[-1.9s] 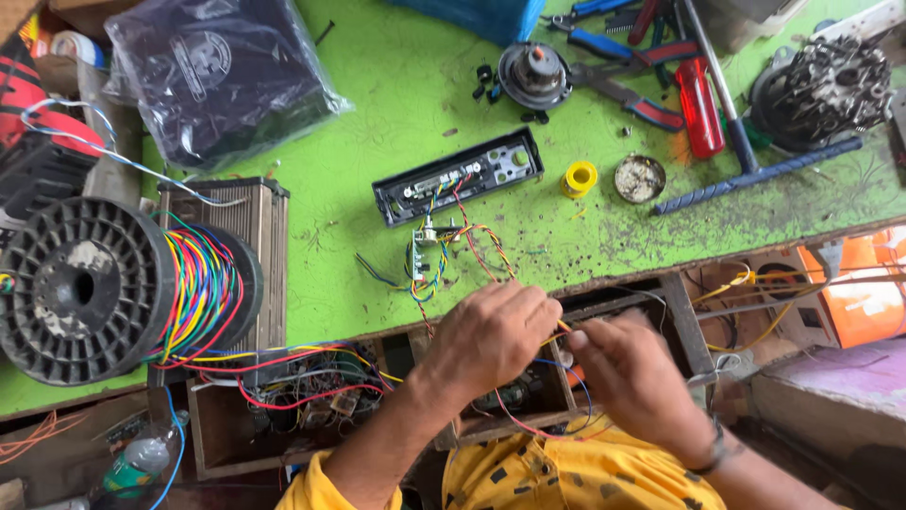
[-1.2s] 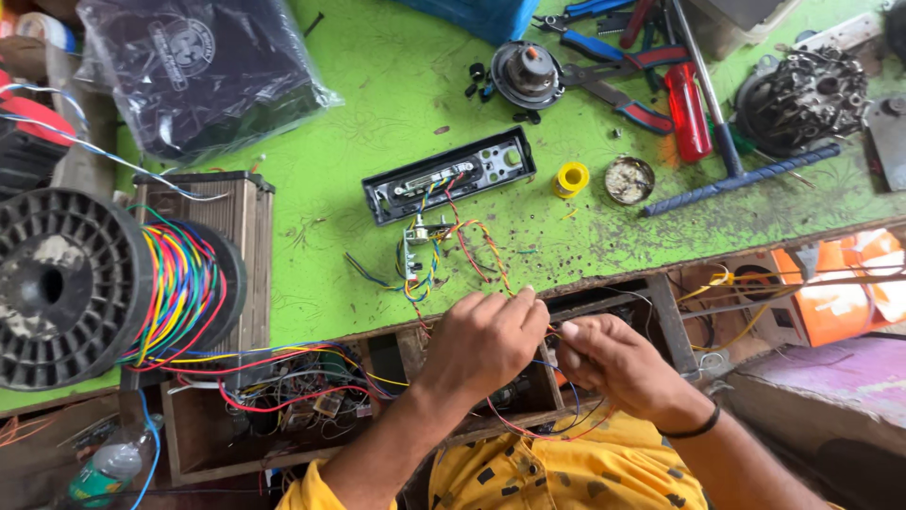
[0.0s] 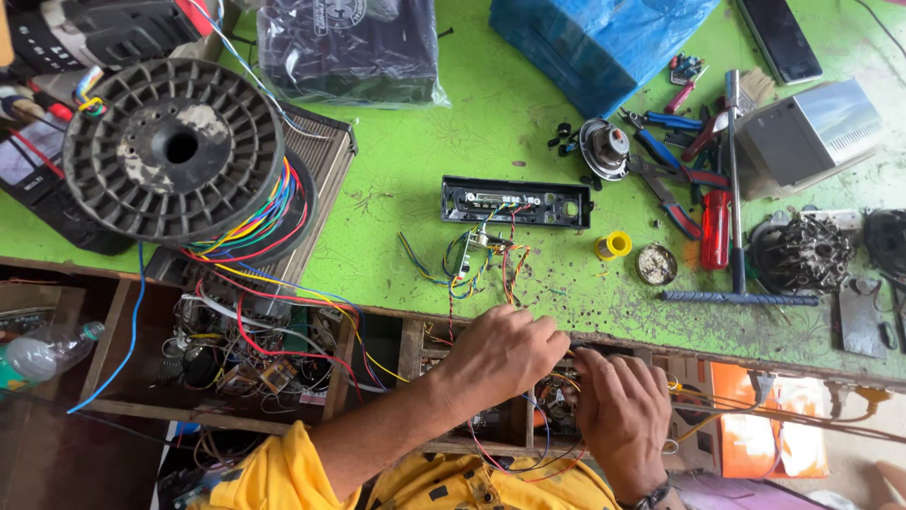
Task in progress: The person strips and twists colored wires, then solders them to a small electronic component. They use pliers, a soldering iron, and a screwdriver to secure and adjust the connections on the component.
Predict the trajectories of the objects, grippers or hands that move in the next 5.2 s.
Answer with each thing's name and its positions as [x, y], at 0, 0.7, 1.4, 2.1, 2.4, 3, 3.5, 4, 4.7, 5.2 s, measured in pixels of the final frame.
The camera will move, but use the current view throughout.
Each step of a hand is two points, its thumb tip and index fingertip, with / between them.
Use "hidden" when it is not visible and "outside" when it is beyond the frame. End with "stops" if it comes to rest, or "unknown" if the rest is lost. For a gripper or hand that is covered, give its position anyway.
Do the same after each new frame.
black plastic stereo faceplate: [515, 203] [515, 203] [515, 203] [515, 203] [500, 180] [504, 192] [500, 157] [508, 360] [482, 430] [468, 414]
small green circuit board with wires: [471, 255] [471, 255] [468, 250] [504, 219] [524, 208] [564, 218] [579, 205] [533, 359] [502, 393] [483, 396]
twisted red and yellow wires: [563, 350] [554, 334] [566, 315] [535, 295] [524, 294] [542, 290] [590, 290] [592, 370] [556, 457] [537, 468]
left hand: [549, 347]/[541, 349] [528, 323]/[526, 324] [475, 268]/[445, 241] [505, 219]/[488, 204] [506, 220]/[489, 178] [528, 195]/[517, 158] [527, 155]/[502, 130] [508, 360]/[527, 297] [494, 378]/[499, 352] [473, 379]/[478, 353]
right hand: [572, 363]/[580, 357] [610, 384]/[615, 373] [618, 292]/[629, 259] [514, 277]/[544, 210] [543, 224]/[558, 199] [558, 206]/[586, 171] [597, 198]/[637, 163] [565, 329]/[574, 305] [549, 379]/[532, 344] [547, 426]/[527, 399]

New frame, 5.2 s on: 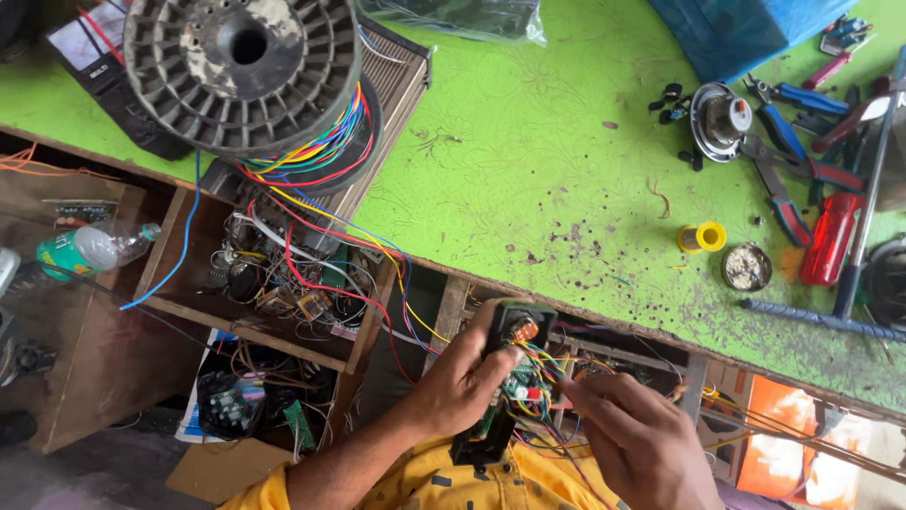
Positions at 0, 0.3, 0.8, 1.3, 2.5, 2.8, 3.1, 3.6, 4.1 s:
black plastic stereo faceplate: [503, 385] [513, 404] [513, 413] [515, 413] [525, 423] [522, 408] [584, 313] [582, 286] [565, 284]
small green circuit board with wires: [524, 371] [525, 386] [525, 394] [524, 397] [529, 408] [519, 389] [536, 265] [569, 250] [577, 256]
twisted red and yellow wires: [566, 453] [557, 468] [557, 474] [556, 474] [556, 488] [548, 472] [571, 342] [617, 335] [628, 339]
left hand: [514, 351]/[523, 324] [516, 367]/[535, 340] [516, 375]/[538, 351] [519, 374]/[538, 348] [525, 383]/[539, 357] [513, 368]/[528, 334] [527, 247]/[544, 215] [569, 228]/[579, 192] [573, 238]/[584, 208]
right hand: [585, 414]/[570, 383] [550, 434]/[550, 371] [558, 426]/[553, 375] [534, 430]/[547, 372] [551, 433]/[575, 395] [569, 427]/[598, 391] [682, 289]/[709, 269] [649, 99]/[641, 97] [682, 118]/[695, 113]

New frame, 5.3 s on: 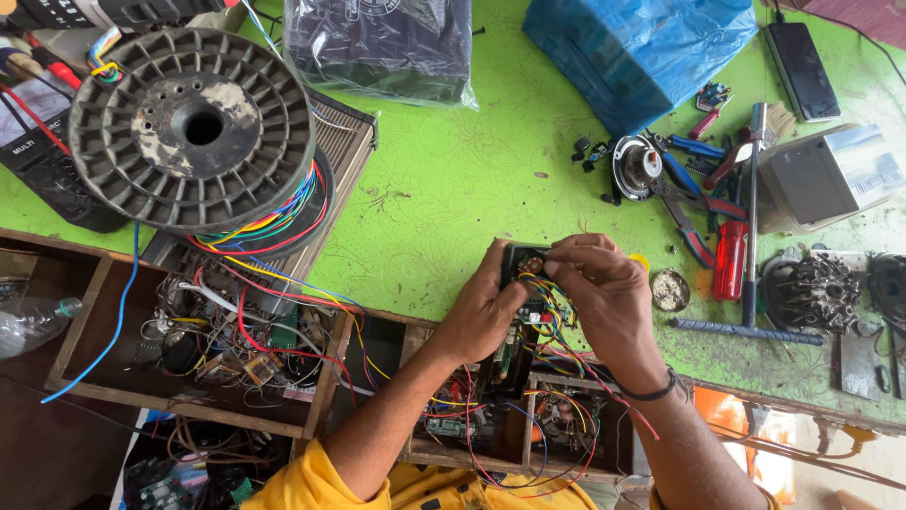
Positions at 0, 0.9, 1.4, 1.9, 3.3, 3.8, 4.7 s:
black plastic stereo faceplate: [512, 323] [508, 326] [503, 326] [501, 328] [499, 328] [502, 328] [491, 336]
small green circuit board with wires: [531, 297] [523, 297] [518, 299] [516, 298] [518, 289] [524, 292] [513, 299]
twisted red and yellow wires: [587, 368] [583, 364] [574, 372] [576, 366] [570, 358] [580, 364] [561, 385]
green-handled screwdriver: hidden hidden hidden hidden hidden [755, 292] [829, 357]
left hand: [525, 281]/[529, 253] [520, 280]/[522, 265] [512, 282]/[516, 266] [511, 280]/[517, 267] [516, 278]/[522, 267] [522, 281]/[528, 270] [509, 286]/[516, 275]
right hand: [552, 271]/[548, 261] [545, 268]/[546, 256] [543, 275]/[541, 263] [539, 276]/[541, 262] [754, 257]/[753, 254] [747, 292]/[752, 290] [825, 366]/[833, 349]

